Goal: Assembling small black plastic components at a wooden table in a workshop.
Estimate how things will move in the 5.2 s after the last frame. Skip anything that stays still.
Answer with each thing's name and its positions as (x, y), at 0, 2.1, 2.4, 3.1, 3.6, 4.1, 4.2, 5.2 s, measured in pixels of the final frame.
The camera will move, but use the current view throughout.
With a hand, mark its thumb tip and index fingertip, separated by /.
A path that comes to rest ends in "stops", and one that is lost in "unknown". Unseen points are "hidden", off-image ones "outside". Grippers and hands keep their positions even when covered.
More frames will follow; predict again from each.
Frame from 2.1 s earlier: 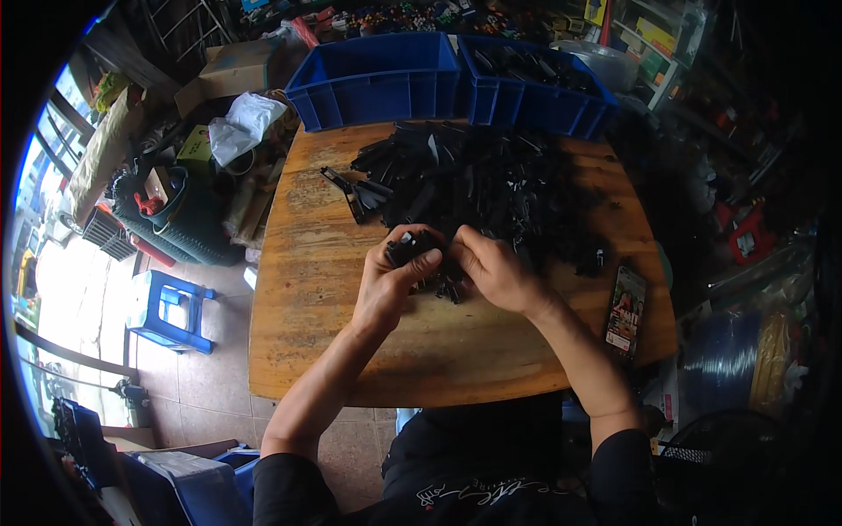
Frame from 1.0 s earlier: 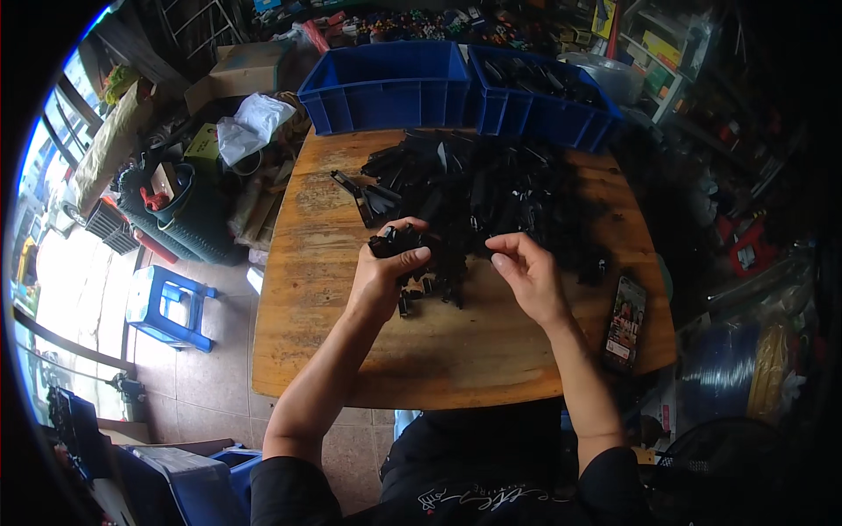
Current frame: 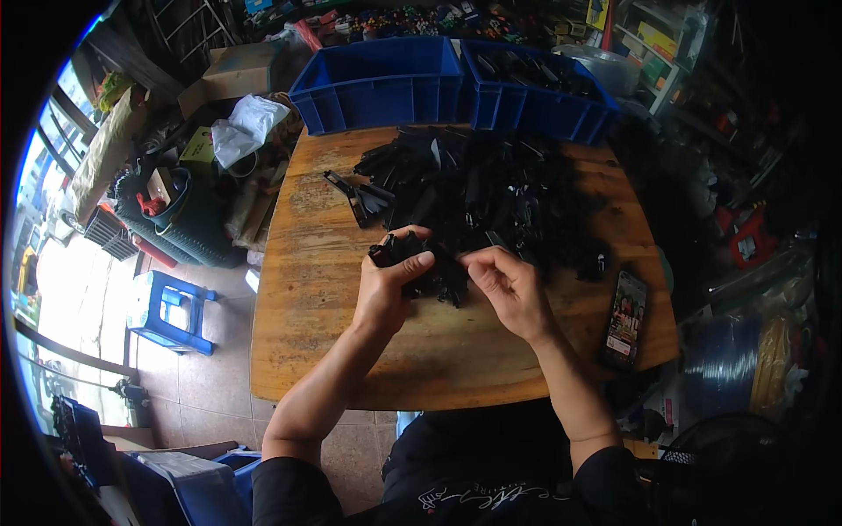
left hand: (432, 256)/(423, 231) (495, 281)/(503, 249) (439, 245)/(446, 232) (486, 272)/(488, 253) (492, 289)/(491, 276) (475, 290)/(482, 264) (480, 295)/(485, 271) (484, 300)/(486, 276)
right hand: (467, 271)/(464, 262) (657, 375)/(658, 370) (684, 341)/(688, 335) (531, 295)/(532, 277) (509, 286)/(509, 261) (523, 307)/(524, 296) (522, 302)/(526, 285) (503, 309)/(508, 293)

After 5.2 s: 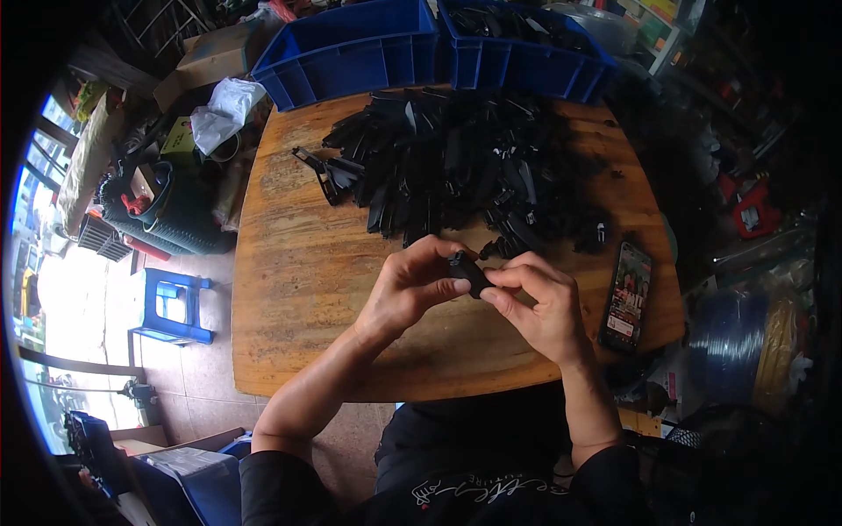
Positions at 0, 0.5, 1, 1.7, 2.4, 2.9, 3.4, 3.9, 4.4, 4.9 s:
bunch of black plastic parts: (467, 274) (470, 277) (392, 240) (427, 247) (447, 269) (394, 232) (402, 232) (416, 237) (419, 243) (419, 247)
left hand: (465, 284)/(467, 256) (467, 288)/(470, 262) (414, 252)/(423, 227) (443, 259)/(446, 227) (459, 278)/(460, 254) (418, 237)/(421, 203) (423, 236)/(426, 211) (437, 248)/(438, 219) (446, 254)/(442, 231) (443, 253)/(440, 234)
right hand: (488, 293)/(492, 276) (483, 288)/(493, 288) (549, 243)/(554, 231) (483, 259)/(486, 233) (475, 277)/(478, 284) (491, 185)/(503, 160) (501, 235)/(505, 225) (498, 241)/(499, 230) (468, 249)/(470, 239) (474, 259)/(477, 255)

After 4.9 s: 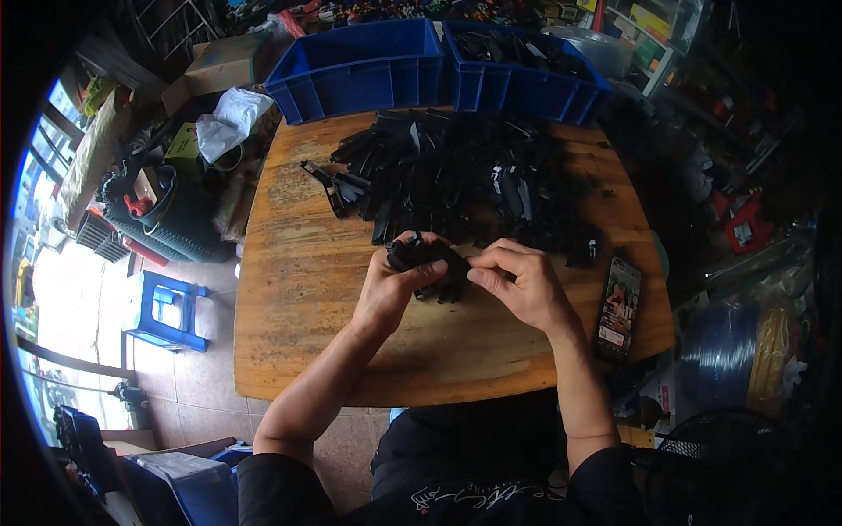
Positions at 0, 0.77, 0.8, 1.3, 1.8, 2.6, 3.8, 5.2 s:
bunch of black plastic parts: (424, 258) (336, 217) (337, 218) (403, 244) (446, 279) (424, 264) (379, 216) hidden
left hand: (446, 264)/(443, 247) (348, 216)/(349, 187) (353, 218)/(354, 184) (435, 257)/(428, 223) (470, 304)/(470, 273) (444, 275)/(439, 243) (370, 195)/(392, 194) (401, 219)/(392, 212)
right hand: (475, 271)/(478, 266) (418, 195)/(406, 185) (419, 191)/(407, 180) (493, 263)/(491, 251) (475, 261)/(471, 248) (462, 286)/(466, 263) (515, 277)/(520, 263) (531, 299)/(534, 280)

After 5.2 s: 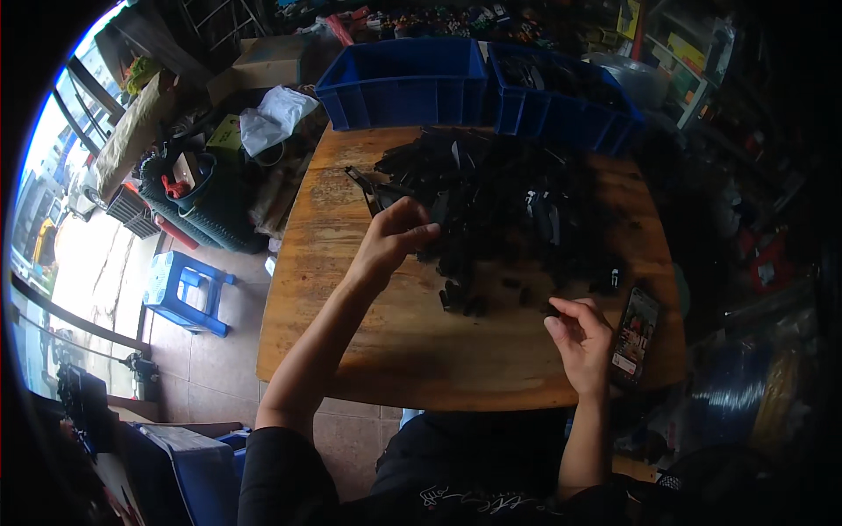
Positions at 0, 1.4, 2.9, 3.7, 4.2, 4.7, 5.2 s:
bunch of black plastic parts: hidden (407, 225) (471, 295) (363, 200) (457, 279) (460, 303) (459, 294)
small black plastic clip: hidden hidden hidden (521, 293) (522, 291) (467, 286) hidden
left hand: (435, 233)/(426, 225) (418, 240)/(421, 224) (493, 308)/(498, 286) (367, 204)/(357, 190) (469, 289)/(477, 255) (471, 286)/(486, 297) (476, 313)/(479, 296)
right hand: (550, 319)/(554, 301) (512, 282)/(509, 273) (506, 314)/(507, 309) (522, 302)/(527, 294) (521, 304)/(523, 282) (479, 319)/(480, 299) (484, 313)/(497, 300)

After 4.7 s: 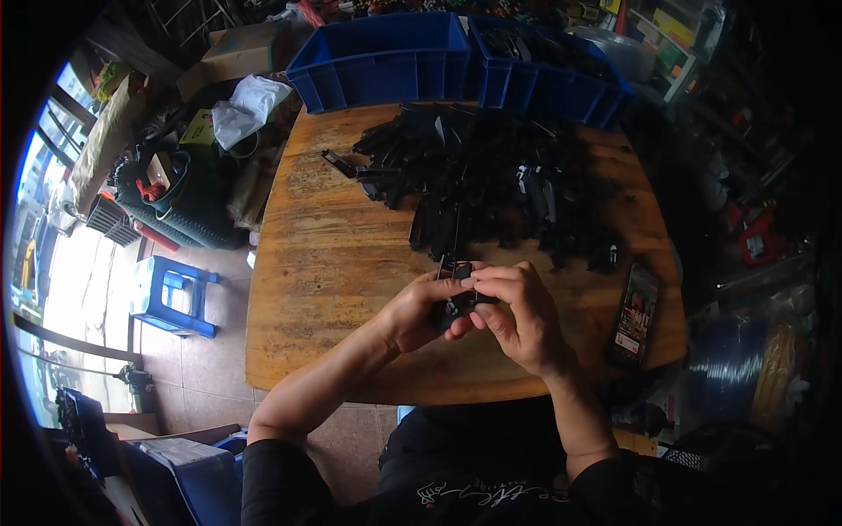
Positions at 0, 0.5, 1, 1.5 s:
bunch of black plastic parts: (458, 289) (455, 280) (467, 291) (448, 274)
left hand: (468, 271)/(484, 281) (476, 300)/(476, 281) (484, 305)/(488, 286) (473, 291)/(475, 263)
right hand: (479, 306)/(481, 285) (485, 299)/(497, 285) (505, 305)/(508, 303) (479, 283)/(477, 287)

